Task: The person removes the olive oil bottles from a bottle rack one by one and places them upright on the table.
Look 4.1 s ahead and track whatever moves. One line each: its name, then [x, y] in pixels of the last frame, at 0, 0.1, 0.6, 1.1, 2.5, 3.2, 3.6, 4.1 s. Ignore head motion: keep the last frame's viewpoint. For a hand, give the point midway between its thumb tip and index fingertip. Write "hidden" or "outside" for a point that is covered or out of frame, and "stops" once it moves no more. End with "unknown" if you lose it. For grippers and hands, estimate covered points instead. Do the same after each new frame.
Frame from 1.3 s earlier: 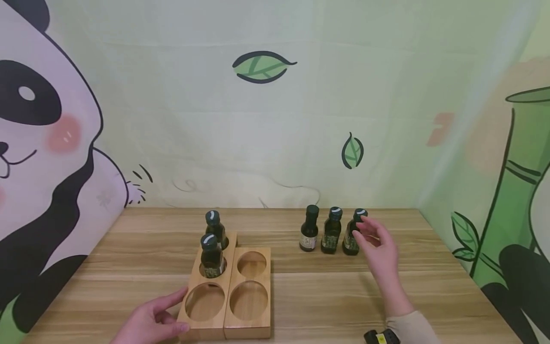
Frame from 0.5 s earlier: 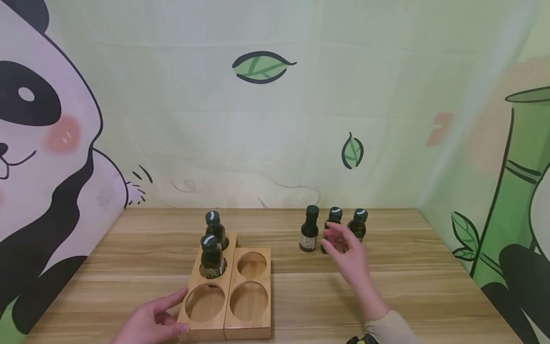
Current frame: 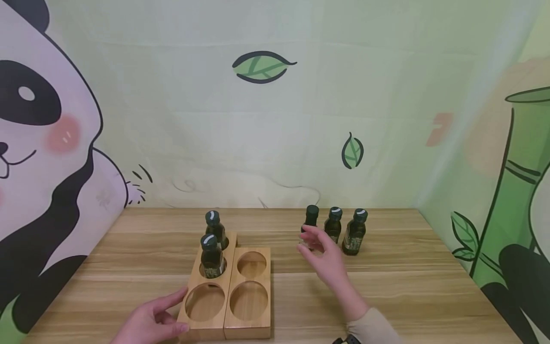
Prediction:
right hand: [294, 231] [289, 232] [264, 235] [240, 233] [210, 237] [208, 237] [208, 237] [209, 232]

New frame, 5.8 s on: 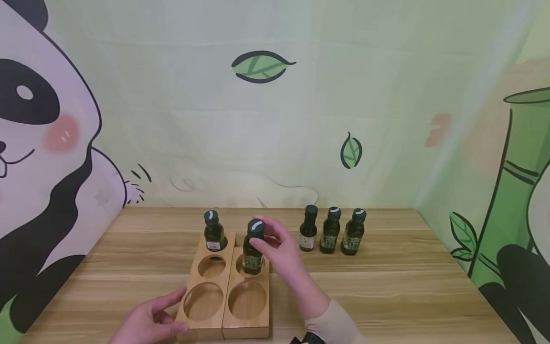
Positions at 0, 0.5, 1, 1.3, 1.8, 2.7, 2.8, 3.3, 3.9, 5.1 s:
dark green olive oil bottle: [253, 247] [278, 246] [297, 248] [305, 251] [311, 255] stops
right hand: [251, 223] [276, 222] [293, 224] [300, 227] [304, 231] [306, 232] [307, 232] [307, 233] [310, 230] [281, 222]

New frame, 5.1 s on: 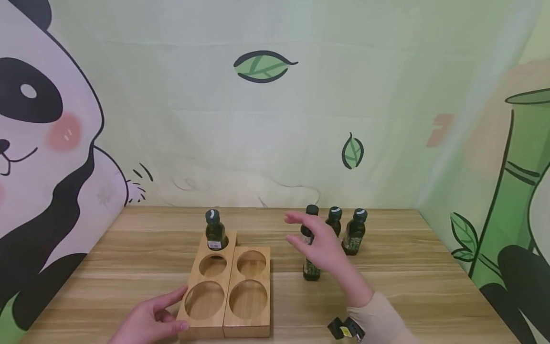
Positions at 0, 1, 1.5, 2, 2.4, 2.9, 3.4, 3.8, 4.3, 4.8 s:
right hand: [283, 222] [242, 232] [234, 224] [225, 216] [222, 212] [222, 211] [216, 211] [213, 213] stops

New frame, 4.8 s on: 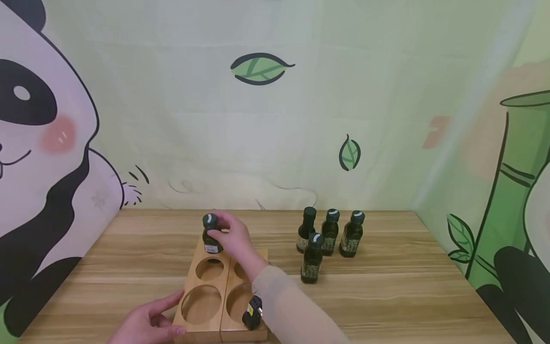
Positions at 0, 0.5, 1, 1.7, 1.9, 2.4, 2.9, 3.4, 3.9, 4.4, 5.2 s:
olive oil bottle with white sticker: [211, 234] [214, 234] [215, 229] [222, 227] [228, 228] [244, 236] [261, 246] [280, 254] [300, 258] [320, 262] [343, 259]
right hand: [211, 218] [214, 218] [216, 210] [222, 206] [228, 208] [242, 215] [259, 224] [277, 231] [298, 234] [317, 237] [338, 236]

